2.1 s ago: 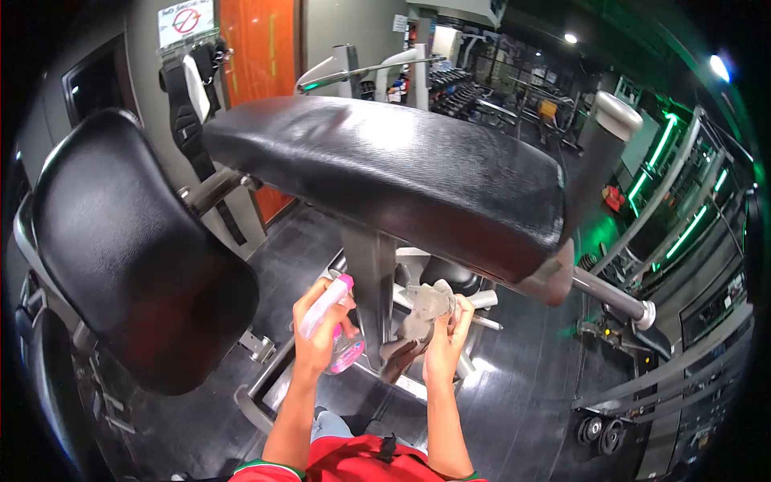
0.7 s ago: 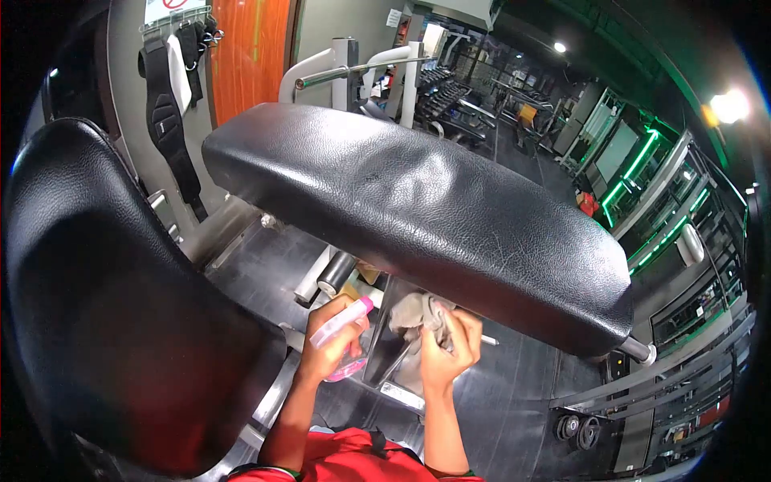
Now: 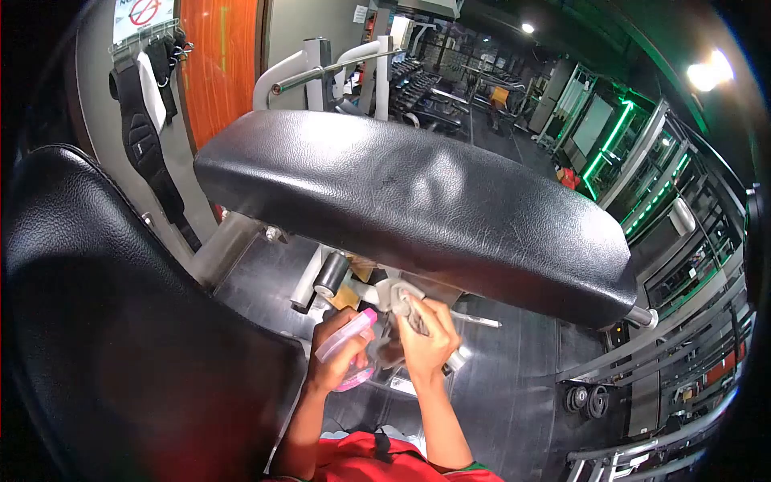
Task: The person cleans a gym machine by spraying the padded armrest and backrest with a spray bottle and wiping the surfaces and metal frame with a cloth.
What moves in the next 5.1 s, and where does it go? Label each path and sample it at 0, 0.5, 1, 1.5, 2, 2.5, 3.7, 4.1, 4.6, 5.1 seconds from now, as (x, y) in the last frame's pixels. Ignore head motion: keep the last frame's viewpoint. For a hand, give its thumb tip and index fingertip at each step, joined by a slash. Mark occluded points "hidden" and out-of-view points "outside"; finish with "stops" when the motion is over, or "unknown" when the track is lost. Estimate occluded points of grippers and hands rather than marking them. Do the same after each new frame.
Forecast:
pink spray bottle: (352, 358) (347, 362) (354, 364) (347, 361) (349, 360) (350, 357) (348, 353) (350, 355) (350, 358) (365, 370)
grey cleaning cloth: (402, 306) (402, 319) (414, 332) (433, 330) (419, 321) (396, 314) (405, 338) (419, 336) (424, 347) (426, 346)
left hand: (364, 336)/(365, 338) (359, 343)/(361, 342) (367, 345)/(370, 345) (362, 342)/(365, 340) (364, 339)/(366, 342) (359, 333)/(361, 330) (368, 342)/(362, 345) (369, 348)/(364, 350) (367, 350)/(363, 349) (381, 358)/(377, 357)
right hand: (403, 315)/(413, 297) (407, 330)/(414, 312) (426, 341)/(433, 323) (435, 335)/(449, 320) (421, 329)/(437, 325) (399, 325)/(411, 316) (409, 344)/(414, 335) (419, 339)/(432, 329) (428, 344)/(440, 330) (428, 345)/(435, 338)

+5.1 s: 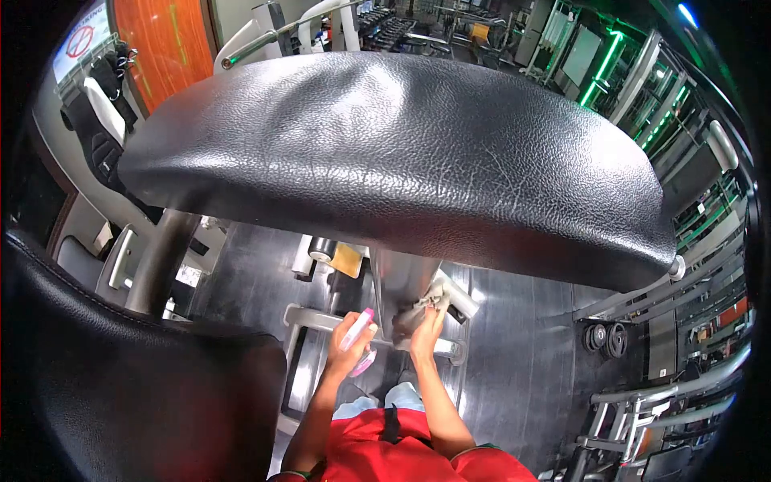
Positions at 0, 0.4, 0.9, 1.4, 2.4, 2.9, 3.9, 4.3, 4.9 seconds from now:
pink spray bottle: (359, 343) (357, 341) (350, 344) (350, 343) (323, 351) (242, 397) (235, 436) (228, 424) (227, 424)
grey cleaning cloth: (426, 305) (400, 329) (379, 330) (379, 339) (368, 323) (302, 303) (153, 260) (159, 271) (175, 259)
left hand: (374, 328)/(371, 327) (370, 325)/(366, 326) (361, 328)/(358, 328) (361, 327)/(358, 325) (325, 323)/(324, 330) (221, 358)/(235, 380) (206, 393)/(218, 391) (203, 382)/(211, 380) (210, 392)/(223, 388)
right hand: (428, 304)/(436, 294) (398, 326)/(410, 322) (386, 319)/(385, 319) (385, 322)/(380, 322) (374, 325)/(368, 316) (303, 308)/(302, 302) (169, 259)/(146, 239) (176, 264)/(152, 244) (202, 260)/(175, 227)

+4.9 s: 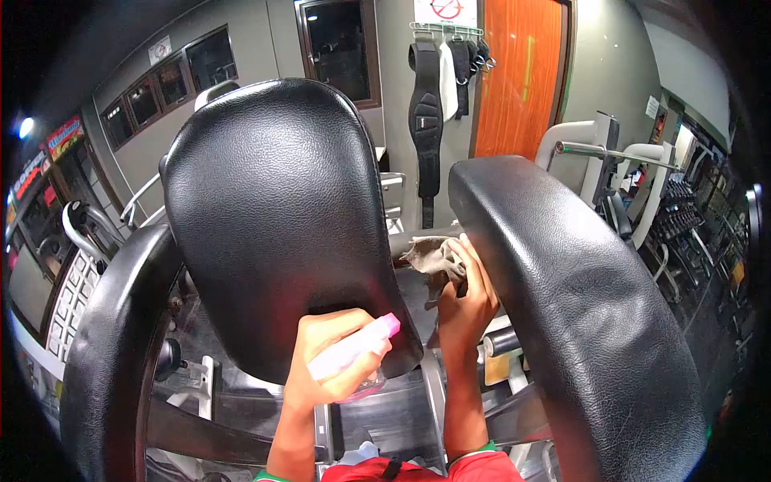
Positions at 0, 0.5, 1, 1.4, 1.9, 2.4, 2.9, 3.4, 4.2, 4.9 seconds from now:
pink spray bottle: (357, 361) (352, 367) (352, 370) (343, 380) (237, 361) (209, 295) (203, 280) (198, 287) (199, 299) (183, 307)
grey cleaning cloth: (436, 259) (437, 289) (421, 275) (434, 328) (377, 287) (346, 233) (320, 119) (324, 107) (290, 157) (289, 122)
left hand: (378, 344)/(381, 348) (374, 349)/(379, 347) (366, 345)/(374, 346) (357, 328)/(368, 331) (213, 227)/(257, 241) (202, 147)/(232, 199) (186, 179)/(228, 176) (176, 199)/(226, 210) (181, 213)/(224, 212) (160, 229)/(208, 215)
right hand: (449, 280)/(456, 245) (441, 294)/(449, 272) (422, 282)/(424, 291) (445, 322)/(442, 293) (424, 258)/(382, 227) (344, 255)/(372, 191) (330, 125)/(317, 80) (333, 122)/(330, 90) (296, 170)/(290, 138) (291, 141)/(296, 108)

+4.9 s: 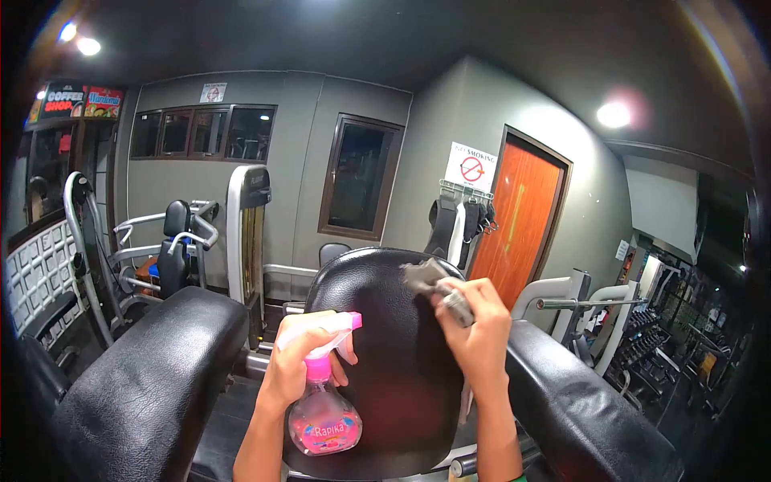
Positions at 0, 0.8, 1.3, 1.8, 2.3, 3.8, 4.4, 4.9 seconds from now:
pink spray bottle: (322, 399) (283, 394) (270, 396) (264, 410) (258, 418) (256, 418) (266, 420) (281, 431)
grey cleaning cloth: (440, 289) (405, 258) (384, 257) (318, 298) (339, 395) (345, 301) (378, 285) (404, 323)
left hand: (326, 331)/(358, 331) (283, 327)/(314, 342) (269, 331)/(298, 349) (264, 352)/(295, 369) (257, 368)/(288, 382) (259, 376)/(293, 386) (268, 378)/(304, 384) (285, 387)/(319, 395)
right hand: (439, 302)/(447, 283) (400, 261)/(410, 246) (378, 262)/(390, 247) (317, 305)/(326, 287) (299, 317)/(315, 306) (355, 302)/(336, 282) (385, 288)/(372, 268) (413, 328)/(404, 309)

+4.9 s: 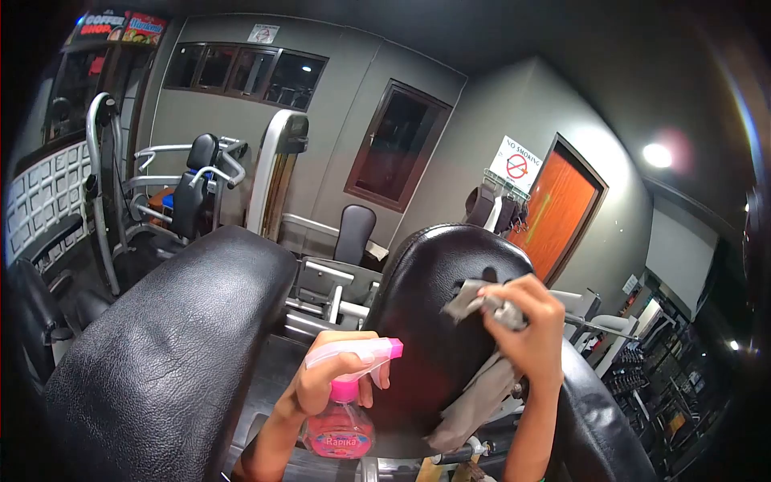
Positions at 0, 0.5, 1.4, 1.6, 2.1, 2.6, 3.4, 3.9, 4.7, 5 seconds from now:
pink spray bottle: (341, 410) (384, 419) (443, 417) (456, 416) (452, 419) (453, 421) (480, 415) stops
grey cleaning cloth: (484, 306) (481, 343) (526, 283) (510, 329) (526, 309) (527, 314) (520, 323) (504, 353) (507, 363) (522, 346)
left hand: (360, 360)/(386, 370) (414, 365)/(426, 379) (471, 357)/(476, 370) (485, 357)/(484, 371) (475, 358)/(473, 370) (469, 364)/(465, 374) (490, 359)/(478, 371) (497, 373)/(479, 379) stops
right hand: (489, 312)/(489, 291) (482, 353)/(485, 331) (525, 290)/(533, 276) (509, 335)/(518, 319) (523, 313)/(533, 303) (530, 313)/(529, 309) (520, 325)/(518, 312) (500, 355)/(498, 344) (499, 378)/(513, 354) (516, 353)/(536, 330)

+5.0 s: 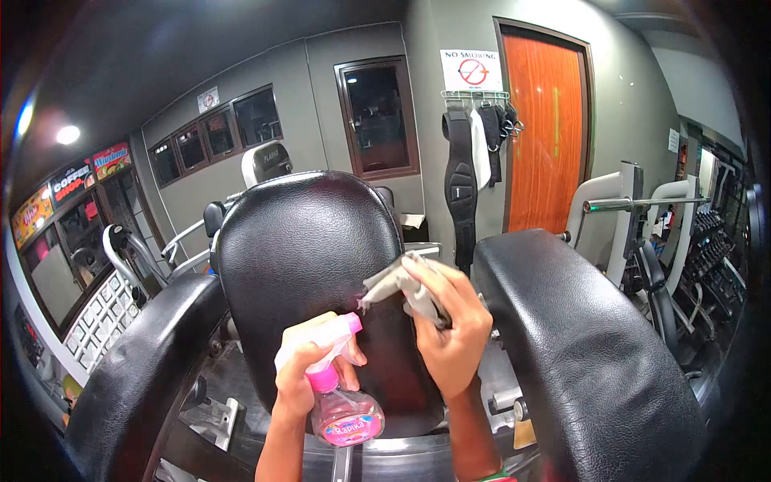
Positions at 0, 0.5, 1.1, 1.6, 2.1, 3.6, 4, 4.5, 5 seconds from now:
pink spray bottle: (340, 395) (319, 410) (292, 403) (293, 406) (267, 409) (210, 410) (211, 404) stops
grey cleaning cloth: (407, 288) (381, 336) (346, 331) (318, 288) (329, 255) (275, 332) (248, 299) (235, 300) (224, 284)
left hand: (319, 342)/(351, 348) (292, 361)/(330, 361) (260, 350)/(303, 350) (264, 356)/(305, 353) (238, 356)/(282, 363) (194, 365)/(231, 363) (193, 359)/(228, 363) stops
right hand: (414, 299)/(412, 261) (400, 356)/(383, 332) (363, 359)/(346, 328) (338, 318)/(321, 283) (348, 274)/(334, 245) (290, 345)/(273, 324) (263, 318)/(250, 297) (248, 312)/(240, 298) (232, 296)/(230, 282)

